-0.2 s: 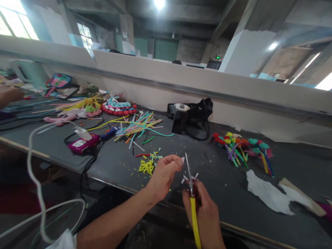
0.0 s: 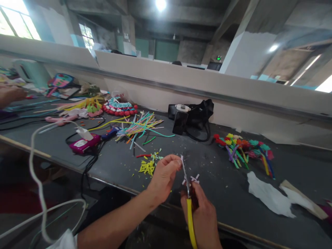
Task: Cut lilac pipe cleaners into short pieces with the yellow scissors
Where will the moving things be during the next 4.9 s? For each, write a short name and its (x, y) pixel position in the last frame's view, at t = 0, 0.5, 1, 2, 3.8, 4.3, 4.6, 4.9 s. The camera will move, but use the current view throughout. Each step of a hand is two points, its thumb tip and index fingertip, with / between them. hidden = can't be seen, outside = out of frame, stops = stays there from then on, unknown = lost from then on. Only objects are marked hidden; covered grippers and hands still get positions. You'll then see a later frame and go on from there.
yellow-handled scissors: (189, 196) (189, 197) (189, 198) (190, 198) (213, 194) (213, 190) (214, 188) (214, 186)
short lilac pipe cleaner piece: hidden hidden hidden hidden hidden hidden (187, 178) (192, 184)
left hand: (182, 163)/(181, 164) (183, 163)/(181, 164) (183, 164)/(182, 164) (184, 165)/(182, 165) (180, 164)/(181, 167) (182, 174)/(184, 174) (183, 182)/(183, 184) (190, 179)/(190, 181)
right hand: (185, 193)/(186, 185) (187, 195)/(186, 186) (186, 195)/(185, 186) (186, 194)/(184, 187) (202, 189)/(202, 185) unknown

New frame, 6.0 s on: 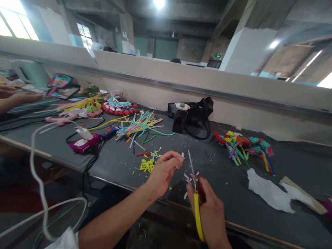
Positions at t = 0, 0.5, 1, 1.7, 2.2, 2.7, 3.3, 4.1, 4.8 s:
yellow-handled scissors: (196, 190) (191, 192) (192, 193) (199, 189) (216, 184) (214, 185) (199, 192) (190, 195) (190, 196)
short lilac pipe cleaner piece: (183, 156) (181, 156) (182, 157) (183, 158) (196, 177) (194, 176) (185, 159) (182, 158) (183, 158)
right hand: (190, 186)/(192, 180) (187, 189)/(188, 182) (188, 190)/(188, 183) (189, 186)/(191, 182) (201, 180)/(205, 174) (201, 182)/(203, 175) (190, 187)/(192, 181) (183, 190)/(184, 185) (183, 190)/(183, 185)

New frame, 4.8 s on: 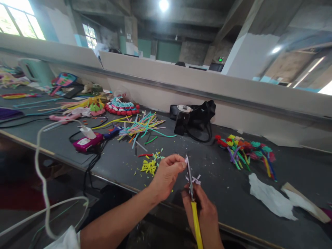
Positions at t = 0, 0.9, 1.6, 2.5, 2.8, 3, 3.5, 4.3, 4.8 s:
yellow-handled scissors: (193, 199) (216, 190) (223, 193) (193, 197) (192, 197) (192, 197) (192, 198) (225, 193) (239, 194)
short lilac pipe cleaner piece: (186, 160) (197, 181) (199, 180) (185, 158) (186, 158) (186, 158) (185, 158) (183, 162) hidden
left hand: (187, 166)/(185, 166) (193, 180)/(195, 182) (202, 188)/(200, 191) (186, 163)/(184, 163) (186, 163)/(184, 163) (186, 163)/(185, 164) (186, 163)/(184, 164) (182, 165)/(182, 167) (187, 176)/(189, 176)
right hand: (186, 192)/(186, 187) (200, 186)/(204, 178) (206, 185)/(210, 178) (189, 193)/(190, 185) (191, 193)/(191, 185) (191, 193)/(190, 185) (191, 194)/(190, 186) (213, 186)/(212, 184) (224, 185)/(223, 184)

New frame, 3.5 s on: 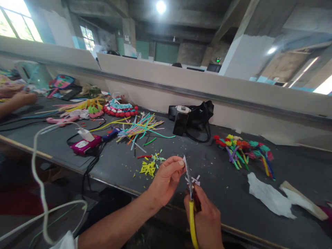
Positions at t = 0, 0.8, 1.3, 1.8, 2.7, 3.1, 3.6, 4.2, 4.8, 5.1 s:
yellow-handled scissors: (191, 199) (224, 193) (238, 194) (226, 189) (209, 182) (192, 194) (192, 195) stops
short lilac pipe cleaner piece: hidden (188, 179) (189, 180) (192, 171) (191, 167) (184, 158) stops
left hand: (184, 164)/(183, 165) (181, 166)/(181, 168) (186, 177)/(188, 177) (190, 171)/(190, 174) (191, 170)/(190, 173) (185, 162)/(184, 165) stops
right hand: (190, 195)/(189, 187) (212, 187)/(212, 185) (223, 185)/(222, 184) unknown

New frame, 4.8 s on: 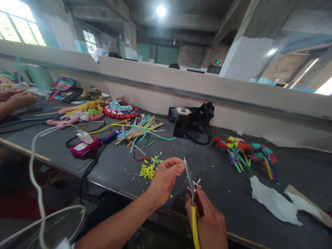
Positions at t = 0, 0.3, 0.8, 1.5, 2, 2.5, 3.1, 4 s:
yellow-handled scissors: (193, 202) (194, 201) (220, 196) (219, 196) (217, 199) (191, 203) (190, 203) (219, 196)
short lilac pipe cleaner piece: (185, 161) (185, 161) (198, 187) (197, 186) (196, 185) (183, 162) (183, 161) (199, 187)
left hand: (186, 166)/(185, 168) (186, 167)/(185, 168) (195, 189)/(197, 191) (197, 191)/(196, 194) (195, 193)/(194, 194) (184, 167)/(183, 169) (184, 167)/(184, 170) (195, 189)/(196, 191)
right hand: (191, 198)/(192, 188) (191, 197)/(190, 190) (202, 188)/(208, 179) (204, 191)/(207, 180) (203, 192)/(204, 183) (184, 198)/(187, 190) (186, 199)/(188, 190) (202, 189)/(206, 181)

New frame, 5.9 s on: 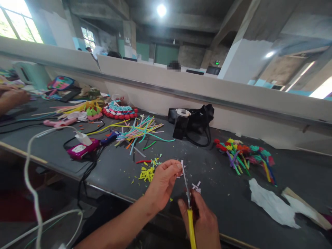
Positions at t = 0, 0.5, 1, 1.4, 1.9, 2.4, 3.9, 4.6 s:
yellow-handled scissors: (189, 206) (188, 203) (188, 204) (187, 204) (189, 204) (189, 205) (217, 200) (194, 201)
short lilac pipe cleaner piece: (182, 163) (182, 162) (182, 162) (181, 162) (180, 162) (183, 164) (196, 186) (182, 165)
left hand: (183, 166)/(182, 170) (182, 166)/(182, 169) (182, 167)/(182, 171) (181, 167)/(181, 170) (181, 165)/(180, 169) (183, 168)/(182, 171) (197, 192)/(194, 194) (181, 170)/(180, 173)
right hand: (182, 202)/(186, 192) (181, 201)/(185, 190) (182, 198)/(183, 191) (181, 199)/(182, 193) (181, 199)/(181, 196) (182, 201)/(183, 196) (202, 194)/(205, 185) (192, 201)/(194, 190)

